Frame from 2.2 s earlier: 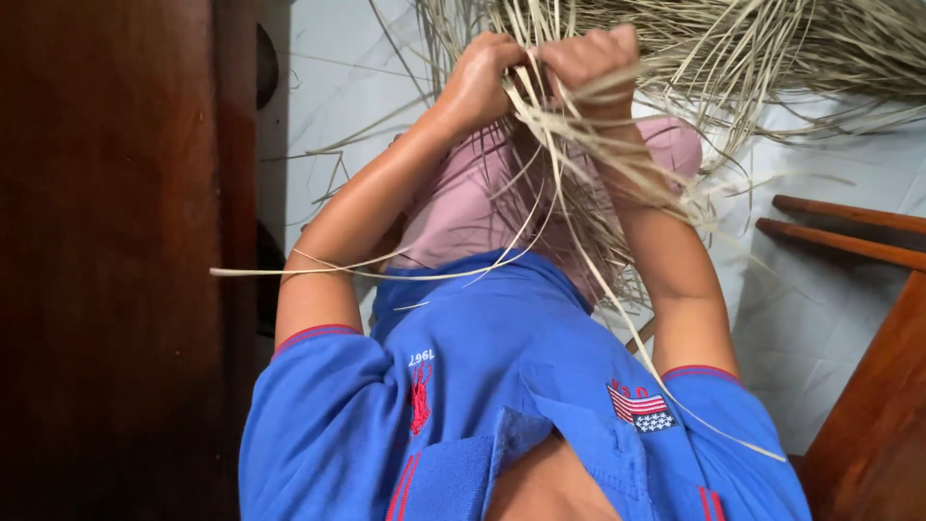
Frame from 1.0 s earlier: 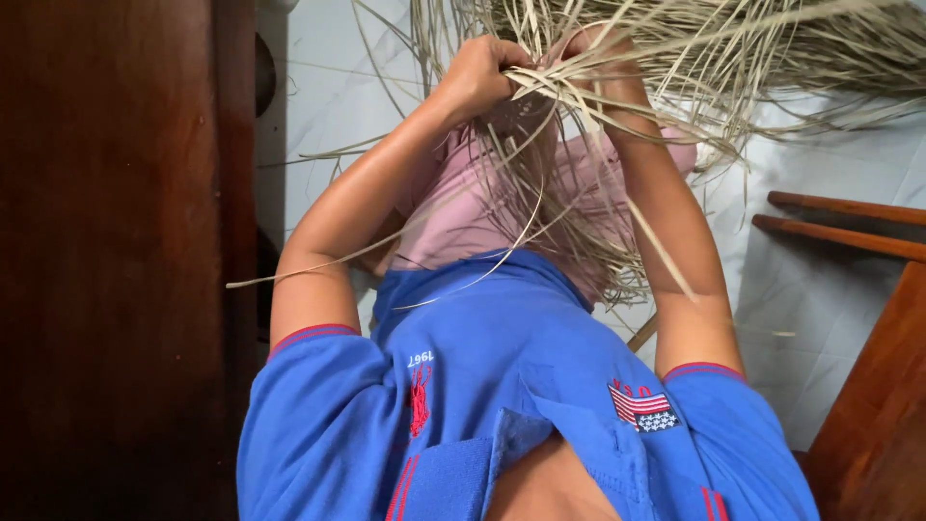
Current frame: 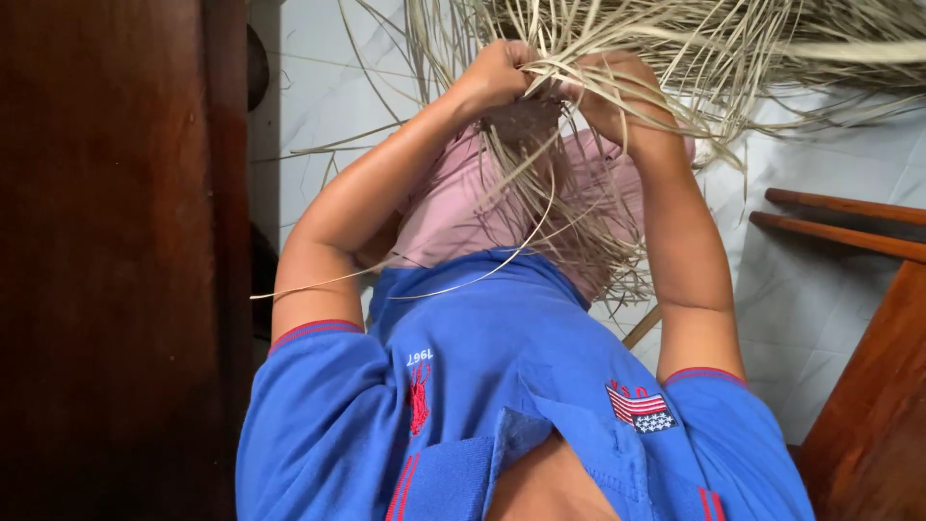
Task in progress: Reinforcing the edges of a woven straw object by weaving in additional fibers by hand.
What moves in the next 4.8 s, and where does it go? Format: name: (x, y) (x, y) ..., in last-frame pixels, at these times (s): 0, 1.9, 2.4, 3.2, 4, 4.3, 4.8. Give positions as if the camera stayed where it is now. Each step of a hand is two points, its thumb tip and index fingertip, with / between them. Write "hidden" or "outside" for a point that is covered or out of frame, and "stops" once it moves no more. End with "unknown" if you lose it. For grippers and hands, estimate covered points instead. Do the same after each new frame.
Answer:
partly woven straw piece with long loose fibers: (532, 104) (537, 93) (546, 103) (526, 111) (533, 105) (541, 97) (553, 91)
left hand: (535, 84)/(543, 81) (555, 69)/(532, 73) (538, 91)/(538, 77) outside (519, 84)/(496, 95) (506, 92)/(502, 84) (524, 99)/(516, 97)

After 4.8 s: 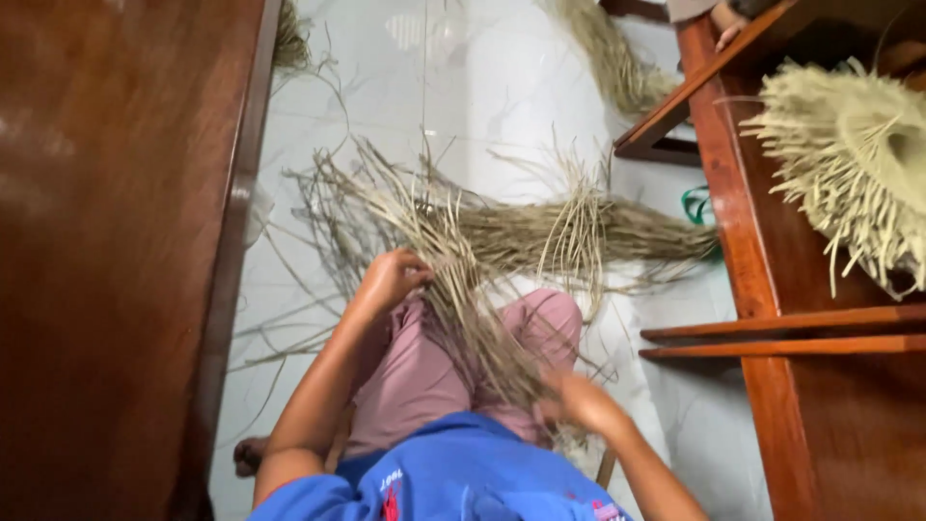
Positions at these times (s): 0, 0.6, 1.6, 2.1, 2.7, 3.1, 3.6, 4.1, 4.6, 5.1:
partly woven straw piece with long loose fibers: (451, 272) (427, 280) (403, 291) (402, 344) (445, 263) (463, 268) (471, 255) stops
single straw strand: hidden hidden hidden hidden hidden hidden (581, 356) (583, 312) (576, 308) (553, 265)
left hand: (433, 278)/(428, 279) (416, 269)/(404, 278) (378, 267)/(401, 284) (421, 222)/(423, 210) (381, 202)/(368, 196) (435, 261)/(427, 264) (430, 262)/(422, 243) (360, 279)/(358, 271) (540, 308)/(549, 298) (411, 228)/(418, 227)
right hand: (544, 412)/(543, 373) (471, 299)/(474, 277) (443, 321)/(462, 346) (420, 387)/(444, 401) (448, 314)/(440, 319) (470, 367)/(477, 377) (600, 371)/(602, 371) (602, 327)/(598, 329) (609, 312)/(601, 307) (694, 294)/(686, 289)

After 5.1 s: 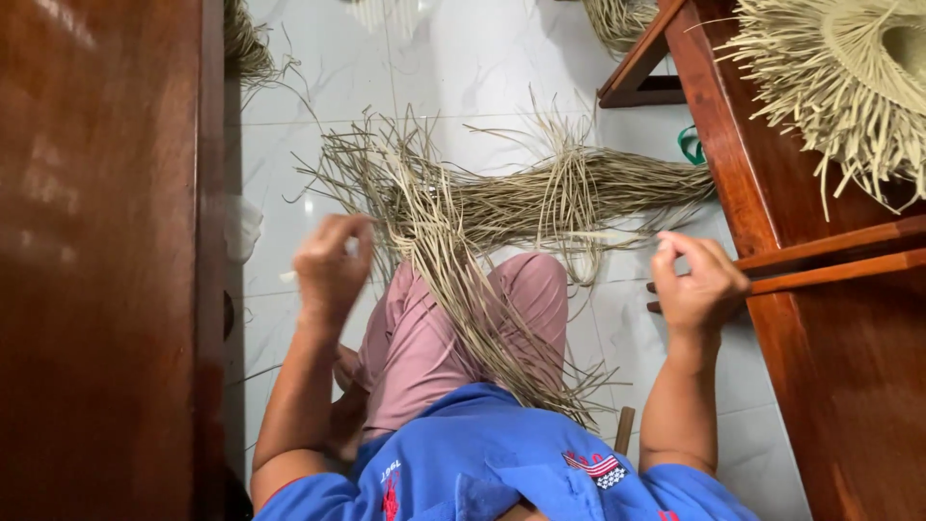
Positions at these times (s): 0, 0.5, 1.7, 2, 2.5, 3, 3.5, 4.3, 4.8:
single straw strand: (514, 239) (516, 218) (495, 266) (514, 251) (347, 281) (446, 183) (448, 181) (476, 208) (435, 274)
left hand: (365, 225)/(371, 223) (351, 220)/(354, 218) (478, 289)/(484, 293) (430, 274)/(447, 279) (10, 388)/outside (388, 170)/(389, 171) (438, 189)/(440, 180) (335, 285)/(336, 281) (324, 265)/(313, 248)
right hand: (670, 243)/(660, 239) (687, 235)/(690, 223) (514, 247)/(512, 245) (583, 223)/(582, 219) (652, 244)/(651, 238) (510, 165)/(515, 169) (474, 162)/(479, 164) (614, 142)/(595, 138) (484, 266)/(482, 259)

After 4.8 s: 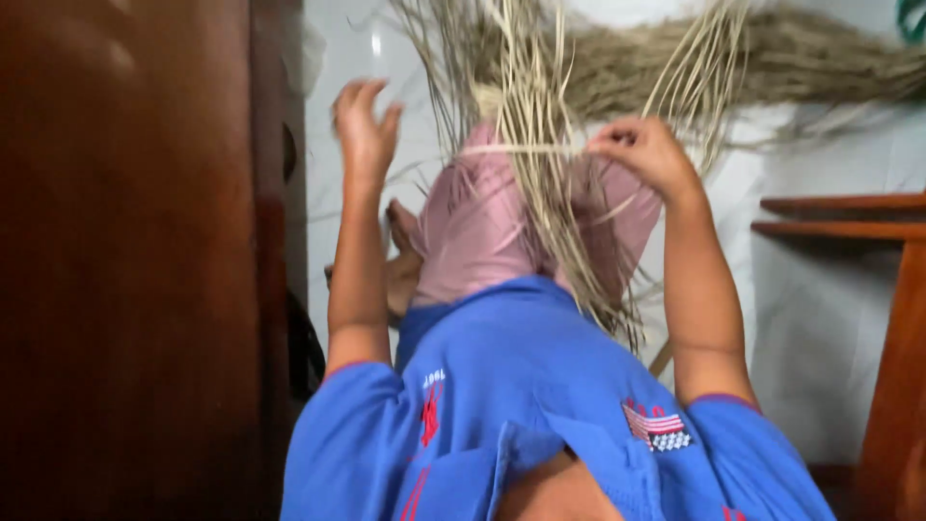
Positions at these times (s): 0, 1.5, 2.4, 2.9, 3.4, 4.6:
partly woven straw piece with long loose fibers: (524, 109) (524, 109) (537, 125) (531, 131) (534, 126) (540, 132)
single straw strand: (528, 149) (536, 112) (536, 113) (523, 114) hidden hidden
left hand: (396, 111)/(385, 86) (512, 122)/(510, 128) (503, 124)/(502, 132) (510, 121)/(506, 127) (514, 116)/(519, 115) (519, 123)/(519, 123)
right hand: (594, 150)/(594, 140) (564, 102)/(566, 100) (570, 132)/(581, 141) (529, 131)/(528, 96) (524, 112)/(527, 101) (519, 116)/(526, 110)

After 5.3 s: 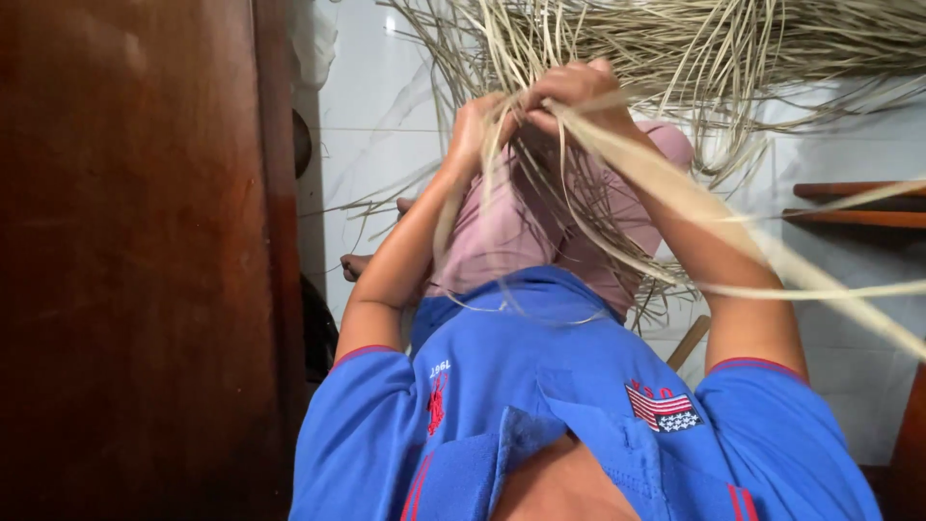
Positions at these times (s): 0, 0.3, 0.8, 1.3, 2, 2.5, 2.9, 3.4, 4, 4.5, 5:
partly woven straw piece with long loose fibers: (532, 124) (534, 128) (537, 127) (542, 126) (541, 131) (554, 128) (546, 131) (548, 137) (542, 137) (543, 132) (542, 139)
left hand: (533, 111)/(523, 124) (528, 118)/(529, 119) (527, 118)/(519, 122) (538, 117)/(530, 126) (545, 117)/(532, 122) (550, 125)/(555, 117) (541, 125)/(546, 118) (532, 134)/(538, 132) (547, 125)/(540, 128) (548, 124)/(546, 126) (544, 117)/(546, 108)
right hand: (526, 109)/(534, 106) (524, 99)/(544, 104) (531, 111)/(538, 112) (553, 105)/(542, 99) (546, 105)/(553, 107) (569, 111)/(565, 110) (564, 120)/(555, 117) (555, 81)/(558, 97) (556, 127)/(552, 129) (569, 89)/(574, 90) (570, 135)/(577, 138)

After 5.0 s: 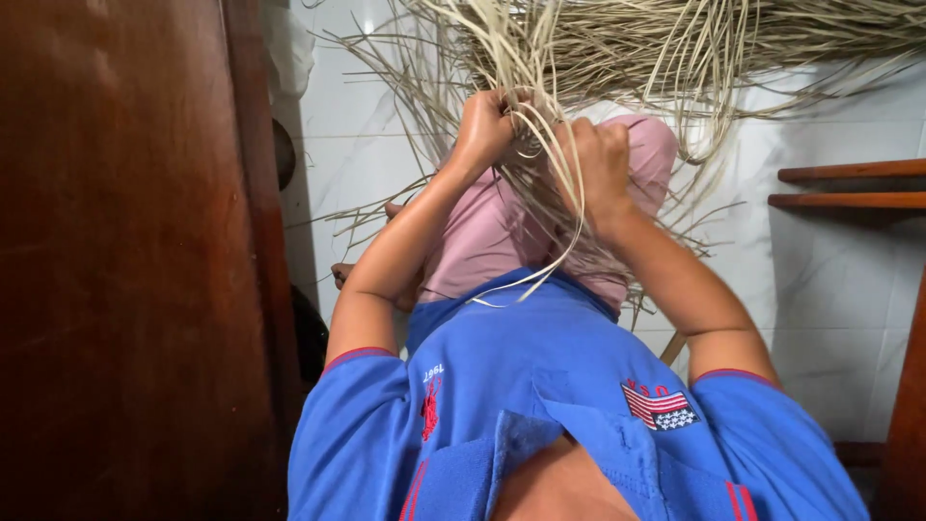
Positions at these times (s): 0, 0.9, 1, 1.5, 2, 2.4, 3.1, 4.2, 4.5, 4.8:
partly woven straw piece with long loose fibers: (528, 137) (521, 140) (520, 141) (525, 134) (540, 128) (517, 125) (531, 128) (594, 137) stops
left hand: (529, 115)/(532, 106) (513, 117)/(523, 98) (527, 121)/(531, 108) (564, 107)/(547, 107) (550, 110)/(541, 89) (490, 30)/(490, 30) (471, 113)/(473, 119) (456, 151)/(448, 133) (483, 259)/(478, 274) (500, 270)/(491, 278)
right hand: (557, 131)/(564, 135) (513, 198)/(527, 190) (519, 175)/(541, 143) (739, 114)/(685, 88) (543, 204)/(550, 149) (524, 185)/(539, 142) (565, 256)/(573, 204) (681, 184)/(684, 187) (669, 110)/(674, 113) (685, 125)/(689, 125)

